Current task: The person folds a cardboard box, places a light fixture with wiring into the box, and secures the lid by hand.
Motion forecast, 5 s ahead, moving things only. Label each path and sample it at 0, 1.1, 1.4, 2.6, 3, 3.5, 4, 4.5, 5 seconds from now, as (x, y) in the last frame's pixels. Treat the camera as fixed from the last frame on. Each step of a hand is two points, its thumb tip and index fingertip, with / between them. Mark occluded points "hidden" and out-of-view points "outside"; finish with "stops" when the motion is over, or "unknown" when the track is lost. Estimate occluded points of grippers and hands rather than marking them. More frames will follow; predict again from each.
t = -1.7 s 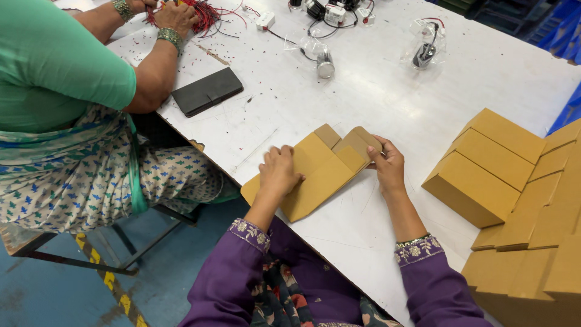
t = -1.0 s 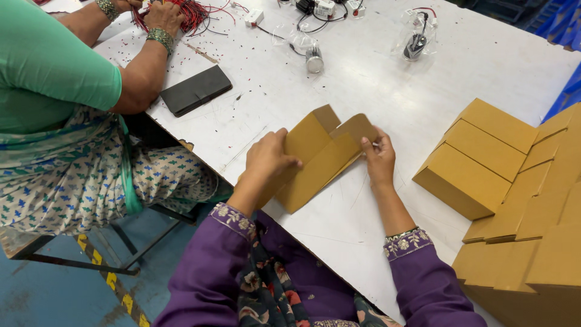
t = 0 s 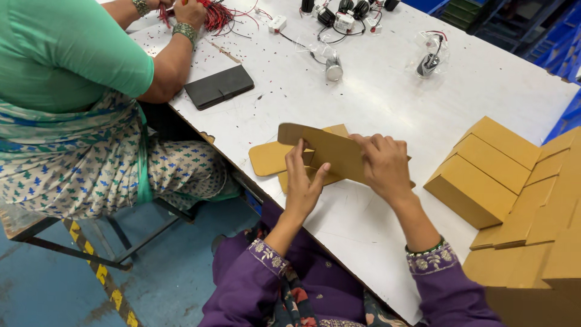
brown cardboard box: (340, 156) (355, 142) (327, 194) (327, 216) (341, 219) (345, 215) (342, 218) (343, 222) (342, 226)
left hand: (328, 166)/(300, 141) (299, 176)/(284, 146) (328, 188)/(310, 145) (313, 169)/(309, 148) (328, 198)/(310, 187) (330, 202)/(324, 171) (319, 187)/(325, 175) (338, 204)/(323, 177) (334, 199)/(320, 186)
right hand: (366, 153)/(352, 138) (352, 170)/(370, 130) (326, 202)/(336, 146) (333, 214)/(348, 165) (341, 211)/(349, 148) (338, 212)/(340, 153) (338, 213)/(338, 160) (341, 211)/(345, 159) (337, 214)/(339, 180)

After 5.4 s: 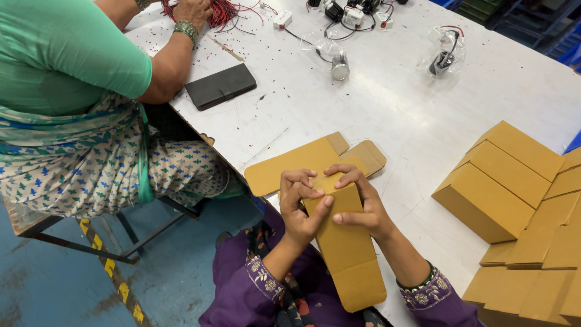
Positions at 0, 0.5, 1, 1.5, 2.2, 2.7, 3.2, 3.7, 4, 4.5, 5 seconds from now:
brown cardboard box: (345, 236) (343, 235) (356, 208) (310, 148) (311, 149) (310, 149) (311, 148) (318, 146) (337, 153) stops
bagged black light fixture with wiring: (441, 62) (441, 62) (441, 62) (441, 62) (426, 85) (402, 136) (398, 140) (406, 133) (445, 103) (346, 133) (355, 135)
left hand: (331, 198)/(319, 196) (335, 196)/(319, 184) (324, 214)/(338, 189) (327, 177)/(298, 153) (330, 178)/(299, 149) (328, 180)/(301, 152) (329, 179)/(302, 152) (332, 182)/(305, 154) (336, 189)/(311, 149) stops
right hand: (338, 219)/(339, 188) (341, 208)/(344, 174) (346, 159)/(332, 167) (381, 92)/(403, 71) (402, 118)/(414, 121) (393, 144)/(399, 124) (405, 140)/(412, 126) (416, 118)/(419, 115) (477, 87)/(467, 89) (376, 129)/(376, 130) (386, 115)/(387, 115)

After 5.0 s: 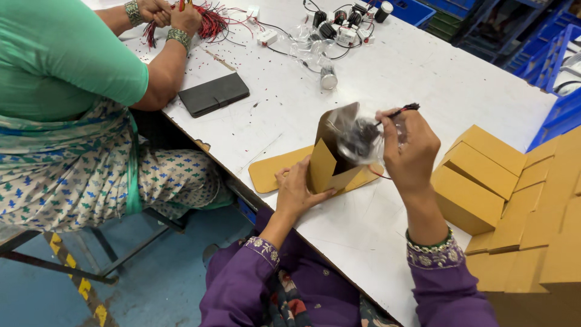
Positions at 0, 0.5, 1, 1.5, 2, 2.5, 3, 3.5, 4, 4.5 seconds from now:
bagged black light fixture with wiring: (359, 136) (345, 157) (346, 155) (346, 153) (344, 159) (338, 152) (340, 158) (349, 160) (344, 159) (343, 164)
right hand: (386, 118)/(386, 118) (368, 164)/(359, 149) (352, 182)/(355, 146) (359, 166)/(359, 159) (441, 129)/(460, 113) (344, 149)/(343, 130) (354, 155)/(343, 144) (375, 179)/(368, 164) (360, 159)/(355, 164) (333, 196)/(335, 151)

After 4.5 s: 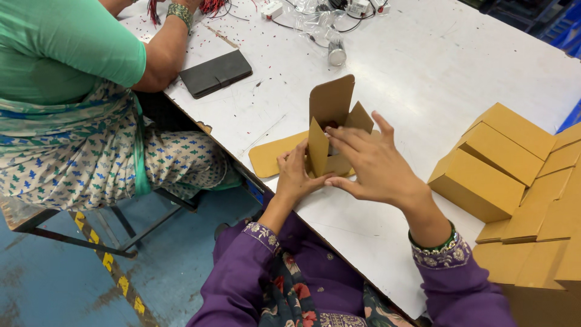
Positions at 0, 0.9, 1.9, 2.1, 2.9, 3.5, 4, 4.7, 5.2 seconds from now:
brown cardboard box: (333, 141) (339, 145) (339, 148) (340, 151) (340, 149) (423, 175) (463, 193) (463, 204) (463, 204)
brown cardboard box: (283, 150) (283, 150) (283, 150) (283, 150) (283, 150) (283, 150) (283, 150) (327, 164) (336, 167)
left hand: (335, 177)/(311, 137) (312, 134)/(306, 115) (333, 160)/(327, 147) (334, 156)/(330, 141) (327, 171)/(335, 152) (397, 174)/(384, 156) (363, 195)/(361, 182) (310, 188)/(292, 157) (302, 169)/(300, 155)
right hand: (328, 181)/(331, 134) (381, 116)/(370, 107) (364, 163)/(342, 116) (338, 171)/(340, 117) (333, 171)/(338, 118) (378, 235)/(383, 228) (420, 196)/(419, 181) (336, 210)/(342, 186) (340, 201)/(350, 172)

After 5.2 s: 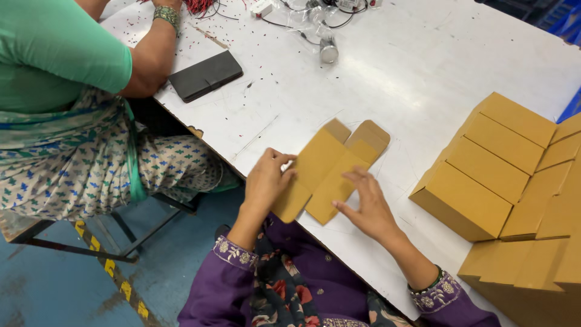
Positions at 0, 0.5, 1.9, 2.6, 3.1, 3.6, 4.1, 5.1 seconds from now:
brown cardboard box: (327, 171) (321, 178) (321, 165) (326, 174) (321, 175) (316, 209) (316, 220) (312, 223)
left hand: (295, 171)/(293, 157) (306, 181)/(291, 160) (310, 158)/(302, 150) (303, 171)/(312, 171) (300, 196)/(275, 154) (327, 208)/(309, 175) (329, 219)/(306, 147) (297, 199)/(311, 186)
right hand: (335, 203)/(344, 173) (344, 190)/(353, 166) (342, 178)/(342, 145) (341, 205)/(341, 152) (335, 201)/(343, 142) (328, 210)/(346, 144) (331, 219)/(337, 169) (322, 226)/(343, 179)

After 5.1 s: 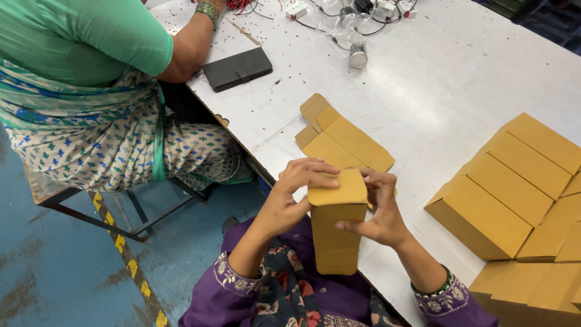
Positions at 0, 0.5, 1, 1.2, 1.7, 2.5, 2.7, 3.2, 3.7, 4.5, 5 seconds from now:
brown cardboard box: (338, 218) (342, 221) (343, 225) (345, 222) (344, 221) (314, 142) (332, 139) (326, 145) (323, 139) stops
bagged silver light fixture with wiring: (358, 55) (358, 55) (358, 55) (358, 55) (358, 55) (358, 55) (358, 55) (365, 50) (407, 98) (409, 77) (332, 117)
left hand: (319, 195)/(335, 183) (341, 206)/(336, 182) (334, 198)/(336, 182) (345, 224)/(341, 182) (347, 212)/(344, 190) (331, 176)/(315, 149) (334, 173)/(309, 135) (335, 178)/(308, 147) (333, 177)/(307, 145) (331, 173)/(305, 140) (333, 173)/(302, 135)
right hand: (339, 225)/(366, 181) (344, 221)/(369, 166) (342, 225)/(355, 170) (345, 222)/(357, 170) (345, 219)/(360, 187) (345, 136)/(342, 135) (351, 101)/(357, 92) (350, 71)/(354, 54) (403, 110)/(407, 95) (439, 73)/(437, 76) (362, 110)/(369, 107)

